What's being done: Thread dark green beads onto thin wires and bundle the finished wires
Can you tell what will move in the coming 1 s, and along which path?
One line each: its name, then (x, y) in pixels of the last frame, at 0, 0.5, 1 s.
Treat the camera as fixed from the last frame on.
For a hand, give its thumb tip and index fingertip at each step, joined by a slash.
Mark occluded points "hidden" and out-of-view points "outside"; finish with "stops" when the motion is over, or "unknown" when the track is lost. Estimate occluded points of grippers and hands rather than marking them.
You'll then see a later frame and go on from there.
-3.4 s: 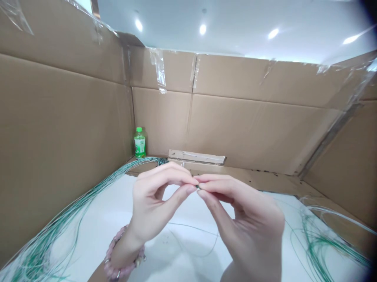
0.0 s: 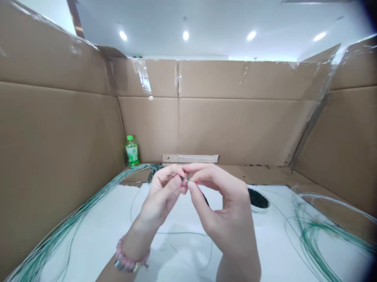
green and white wire pair with dark green beads: (203, 197) (183, 182) (199, 202)
right hand: (194, 184)/(189, 192) (188, 187)/(182, 194) (187, 185)/(182, 192)

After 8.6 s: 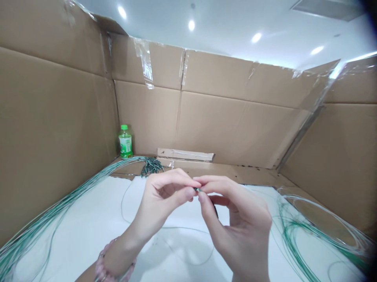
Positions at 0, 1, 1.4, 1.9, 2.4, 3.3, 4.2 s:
green and white wire pair with dark green beads: (214, 208) (197, 190) (197, 187) (196, 183) (196, 184) (215, 206) (220, 205)
left hand: (197, 188)/(202, 187) (198, 192)/(199, 187) (197, 186)/(200, 186) (198, 183)/(198, 187) (196, 180)/(194, 185) (196, 190)/(197, 197) (197, 190)/(198, 194)
right hand: (201, 196)/(197, 199) (197, 192)/(194, 198) (198, 190)/(191, 191) (199, 188)/(194, 190) (200, 188)/(195, 191) (199, 192)/(198, 198) (202, 195)/(203, 202)

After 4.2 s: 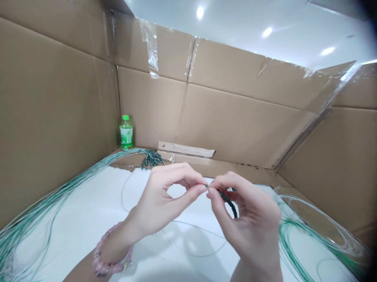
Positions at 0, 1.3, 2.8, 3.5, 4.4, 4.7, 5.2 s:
green and white wire pair with dark green beads: (230, 203) (211, 210) (204, 203) (207, 193) (205, 176) (204, 174) (201, 172)
left hand: (206, 186)/(208, 190) (201, 175)/(204, 176) (198, 165)/(195, 174) (199, 164)/(199, 173) (203, 167)/(202, 175) (203, 167)/(201, 174) (199, 165)/(199, 173)
right hand: (210, 191)/(213, 199) (201, 173)/(201, 180) (195, 173)/(196, 177) (206, 168)/(198, 173) (205, 178)/(206, 183) (205, 178)/(204, 175) (203, 174)/(203, 177)

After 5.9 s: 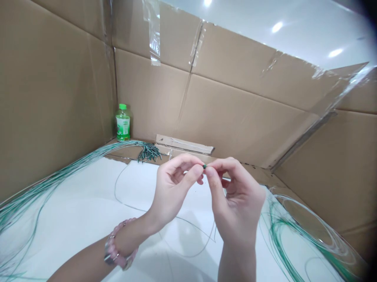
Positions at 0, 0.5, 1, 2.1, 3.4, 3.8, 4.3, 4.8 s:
green and white wire pair with dark green beads: (205, 168) (205, 168) (205, 193) (199, 193) (193, 195) (193, 196) (194, 194) (198, 192)
left hand: (204, 164)/(204, 167) (207, 166)/(204, 171) (209, 168)/(206, 172) (212, 174)/(206, 172) (207, 167)/(202, 170) (208, 169)/(203, 172) (211, 173)/(207, 172) (206, 164)/(203, 168)
right hand: (208, 169)/(206, 176) (209, 170)/(207, 177) (209, 168)/(208, 176) (209, 172)/(210, 177) (209, 173)/(206, 173) (208, 175)/(206, 175) (211, 179)/(215, 175) (208, 175)/(217, 166)

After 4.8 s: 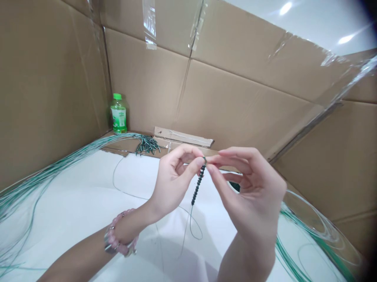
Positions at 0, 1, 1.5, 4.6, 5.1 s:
left hand: (207, 156)/(203, 160) (196, 152)/(197, 160) (191, 155)/(189, 164) (234, 194)/(229, 191) (233, 193)/(230, 190)
right hand: (209, 168)/(219, 157) (204, 163)/(229, 133) (197, 162)/(209, 139) unknown

